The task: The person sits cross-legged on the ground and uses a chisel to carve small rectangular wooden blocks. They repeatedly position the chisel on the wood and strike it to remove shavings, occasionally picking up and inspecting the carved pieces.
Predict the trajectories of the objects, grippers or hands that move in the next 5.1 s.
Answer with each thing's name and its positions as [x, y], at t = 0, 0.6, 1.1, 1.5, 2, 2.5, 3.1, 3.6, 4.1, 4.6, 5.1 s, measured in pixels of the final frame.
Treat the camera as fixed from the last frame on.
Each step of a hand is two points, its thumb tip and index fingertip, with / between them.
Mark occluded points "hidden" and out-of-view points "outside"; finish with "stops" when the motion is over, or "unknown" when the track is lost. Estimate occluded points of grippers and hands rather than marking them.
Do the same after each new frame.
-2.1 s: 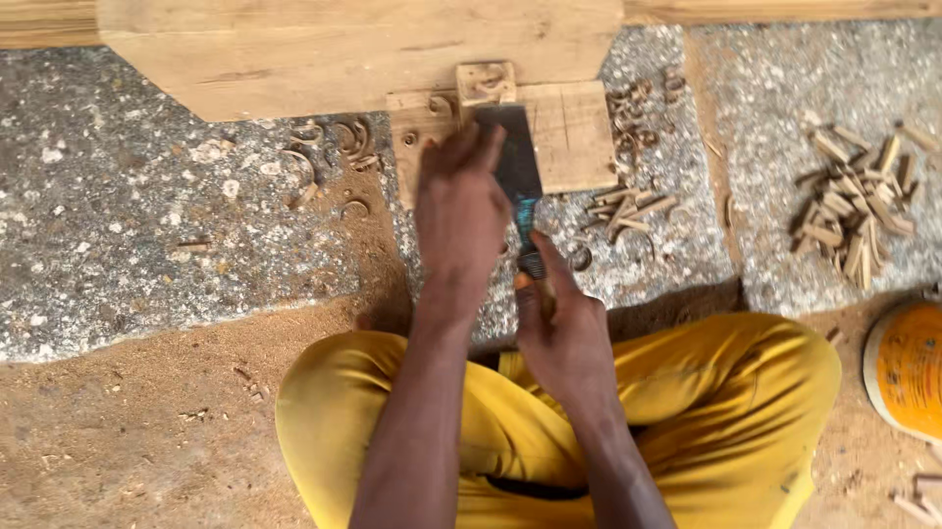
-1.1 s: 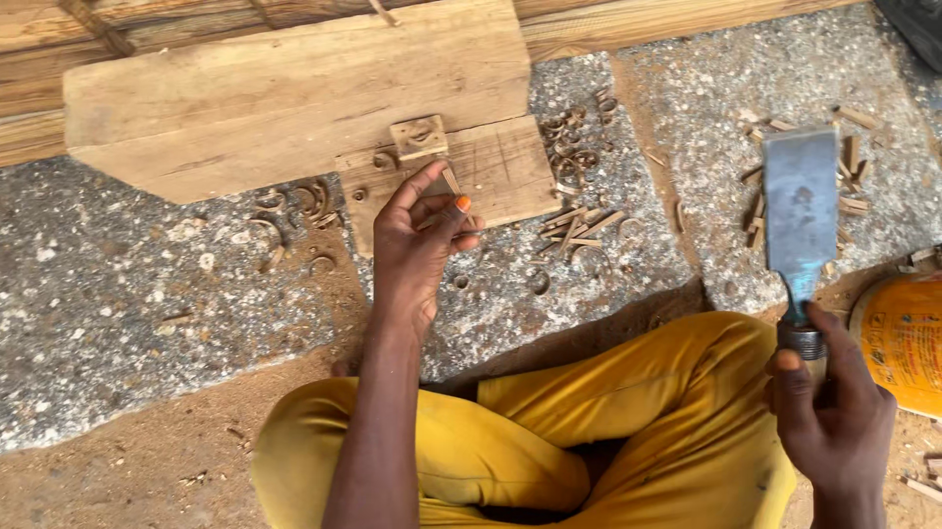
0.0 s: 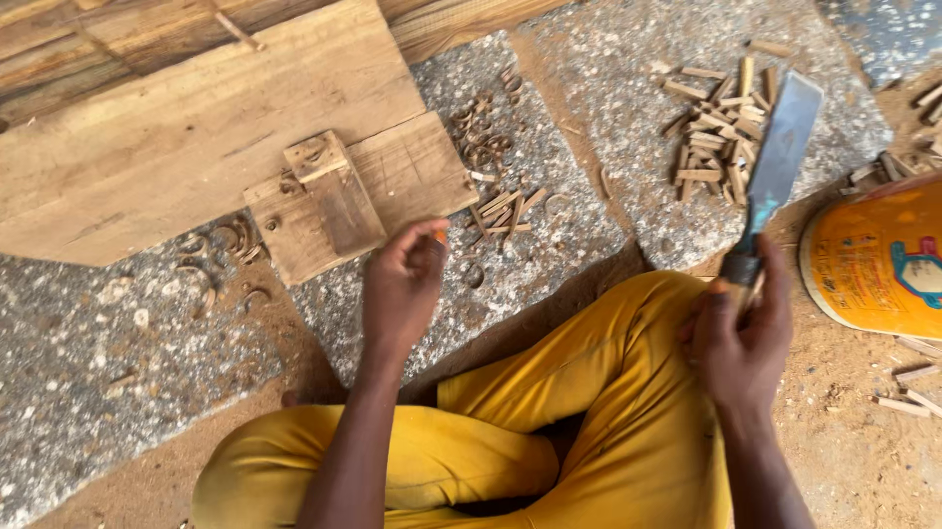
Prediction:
wide chisel with wooden handle: [755, 223] [499, 275] [365, 242] [344, 245] [440, 261] [442, 263] [492, 229] [560, 185] [520, 207] [463, 245] [459, 259]
small wooden peg: hidden hidden hidden [702, 175] [497, 273] [479, 262] [351, 220] [152, 215] [318, 222] [312, 200] [326, 196]
left hand: [442, 251]/[444, 230] [519, 279]/[535, 302] [385, 228]/[405, 246] [368, 224]/[381, 233] [470, 252]/[475, 257] [469, 257]/[480, 244] [354, 222]/[334, 195] [197, 224]/[131, 187] [331, 233]/[309, 184] [314, 225]/[297, 193] [346, 211]/[323, 192]
right hand: [719, 282]/[754, 237] [611, 330]/[608, 303] [719, 180]/[693, 177] [692, 175]/[687, 176] [510, 274]/[493, 244] [514, 261]/[484, 270] [524, 292]/[511, 275] [544, 264]/[557, 242] [518, 283]/[528, 251] [488, 324]/[497, 283] [479, 331]/[496, 297]

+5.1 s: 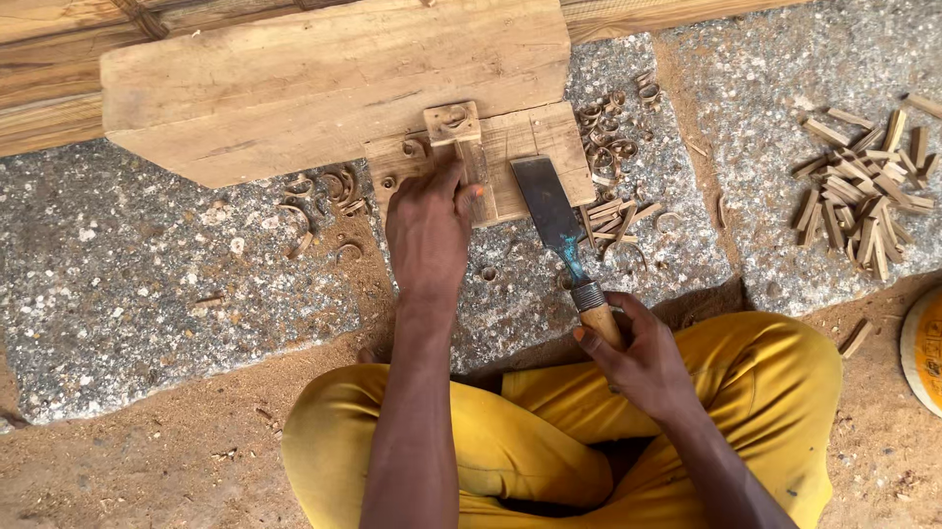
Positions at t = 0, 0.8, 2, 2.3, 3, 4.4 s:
wide chisel with wooden handle: [571, 259] [579, 264] [577, 266] [578, 269] [573, 271] [522, 302]
left hand: [477, 185]/[458, 160] [444, 211]/[460, 168] [450, 206]/[456, 176] [455, 216]/[460, 185] [444, 204]/[465, 177] [461, 216]/[467, 178]
right hand: [580, 337]/[598, 306] [600, 334]/[596, 290] [592, 328]/[598, 291] [588, 331]/[595, 284] [580, 332]/[589, 280] [528, 377]/[539, 315]

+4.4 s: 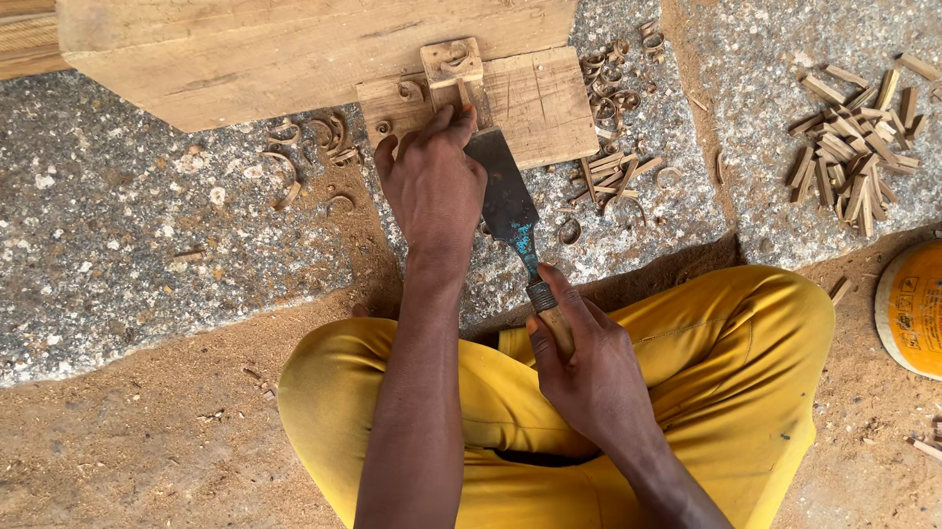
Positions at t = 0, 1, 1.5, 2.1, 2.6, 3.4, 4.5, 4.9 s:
wide chisel with wooden handle: [525, 250] [518, 226] [493, 190] [541, 242] [538, 240] [539, 260] [559, 213] [615, 209]
small wooden peg: [467, 101] [462, 89] [463, 91] [465, 93] [467, 100] [449, 54] [457, 99] [455, 98]
left hand: [458, 161]/[466, 118] [601, 230]/[634, 216] [553, 130]/[585, 109] [443, 137]/[467, 103] [458, 137]/[461, 101] [426, 78]/[428, 54] [461, 119]/[458, 106] [462, 136]/[454, 115]
right hand: [531, 327]/[543, 263] [523, 293]/[532, 256] [500, 254]/[504, 204] [550, 313]/[559, 263] [548, 310]/[557, 260] [543, 320]/[551, 280] [565, 271]/[573, 235] [602, 269]/[626, 230]

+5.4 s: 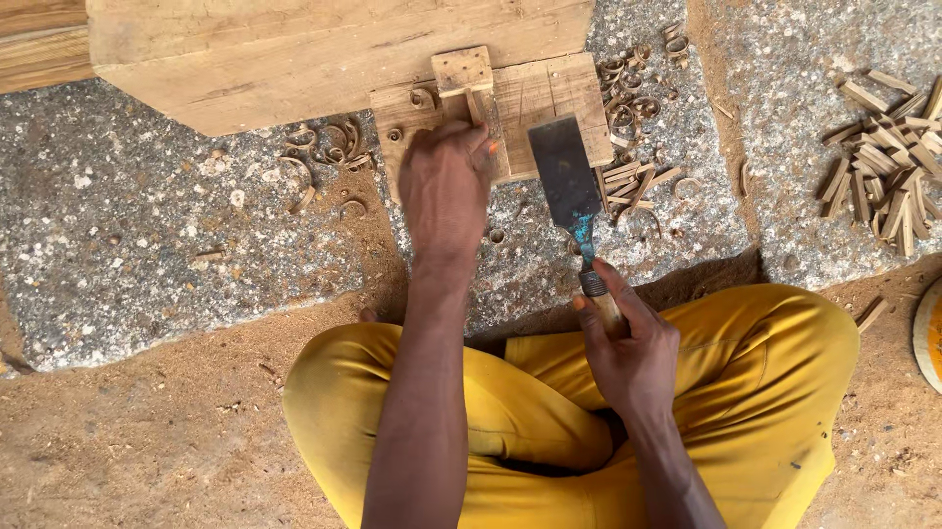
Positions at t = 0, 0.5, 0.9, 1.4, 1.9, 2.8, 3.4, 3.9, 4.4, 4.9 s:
wide chisel with wooden handle: [584, 240] [554, 266] [535, 254] [525, 249] [516, 240] [534, 214] [599, 242] [591, 250] [582, 259] [565, 268]
left hand: [487, 162]/[482, 135] [460, 171]/[472, 125] [461, 163]/[470, 124] [454, 170]/[469, 125] [515, 193]/[508, 157] [455, 159]/[445, 113] [461, 157]/[477, 129] [477, 159]/[488, 130] [464, 167]/[474, 132] [474, 169]/[481, 126]
right hand: [578, 303]/[598, 263] [566, 333]/[577, 281] [542, 326]/[554, 268] [532, 325]/[543, 260] [521, 307]/[527, 248] [537, 286]/[544, 226] [587, 301]/[611, 262] [580, 311]/[601, 272] [575, 321]/[593, 279] [562, 333]/[574, 286]

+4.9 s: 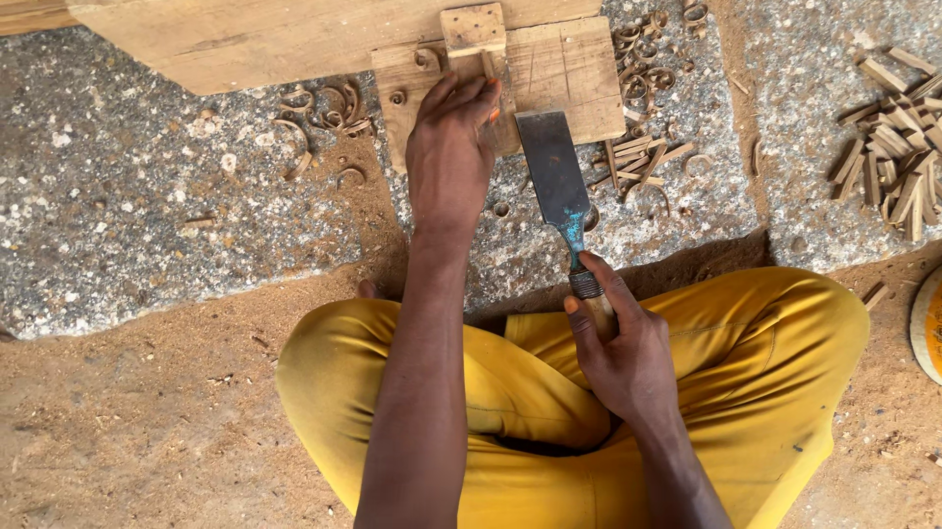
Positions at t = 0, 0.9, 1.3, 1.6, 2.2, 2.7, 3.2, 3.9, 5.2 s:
wide chisel with wooden handle: [574, 238] [534, 231] [532, 221] [531, 227] [523, 183] [567, 235] [539, 237] [531, 231] [529, 235]
left hand: [481, 134]/[492, 87] [470, 122]/[488, 85] [529, 149]/[558, 96] [629, 221]/[676, 188] [531, 87]/[567, 47] [468, 150]/[499, 83] [469, 144]/[491, 87] [481, 147]/[489, 83] [630, 210]/[674, 200]
right hand: [568, 304]/[582, 257] [534, 301]/[546, 245] [535, 292]/[543, 237] [539, 299]/[553, 250] [532, 252]/[533, 200] [567, 311]/[583, 251] [541, 309]/[553, 252] [534, 308]/[546, 248] [542, 313]/[556, 267]

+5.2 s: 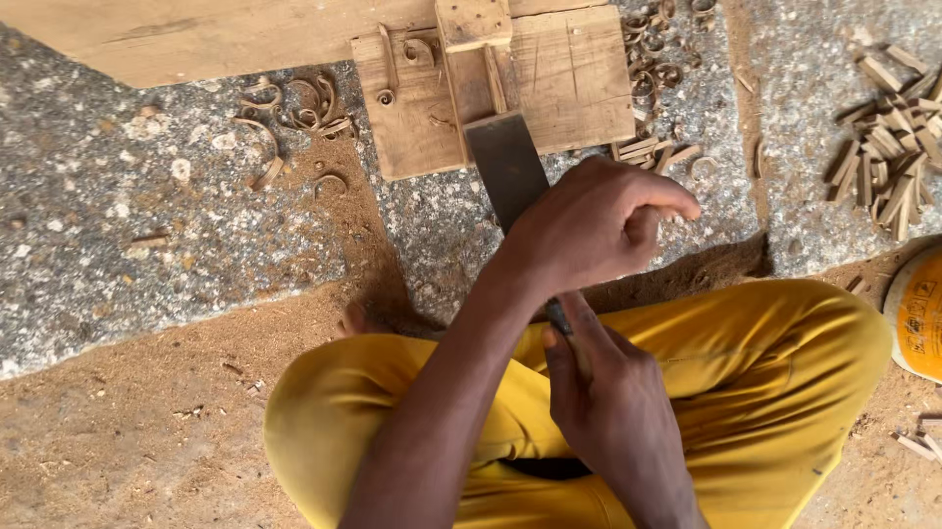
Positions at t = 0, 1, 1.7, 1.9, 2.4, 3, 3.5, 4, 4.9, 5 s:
wide chisel with wooden handle: [536, 253] [583, 173] [591, 236] [583, 242] [569, 243] [554, 236] [528, 204] [598, 198] [581, 239] [580, 237]
small wooden peg: [495, 79] [495, 79] [492, 67] [494, 69] [488, 63] [485, 63] [492, 62] stops
left hand: [643, 223]/[692, 213] [445, 92]/[463, 65] [458, 118]/[491, 86] [473, 120]/[492, 84] [462, 120]/[483, 74] [454, 132]/[476, 73] [510, 166]/[511, 117] [472, 110]/[486, 73] stops
right hand: [554, 340]/[566, 287] [571, 267]/[577, 202] [588, 309]/[602, 260] [579, 314]/[594, 263] [569, 320]/[580, 265] [555, 311]/[567, 249] [540, 271]/[548, 206] [589, 279]/[598, 225] [578, 311]/[591, 261] [578, 311]/[591, 261]

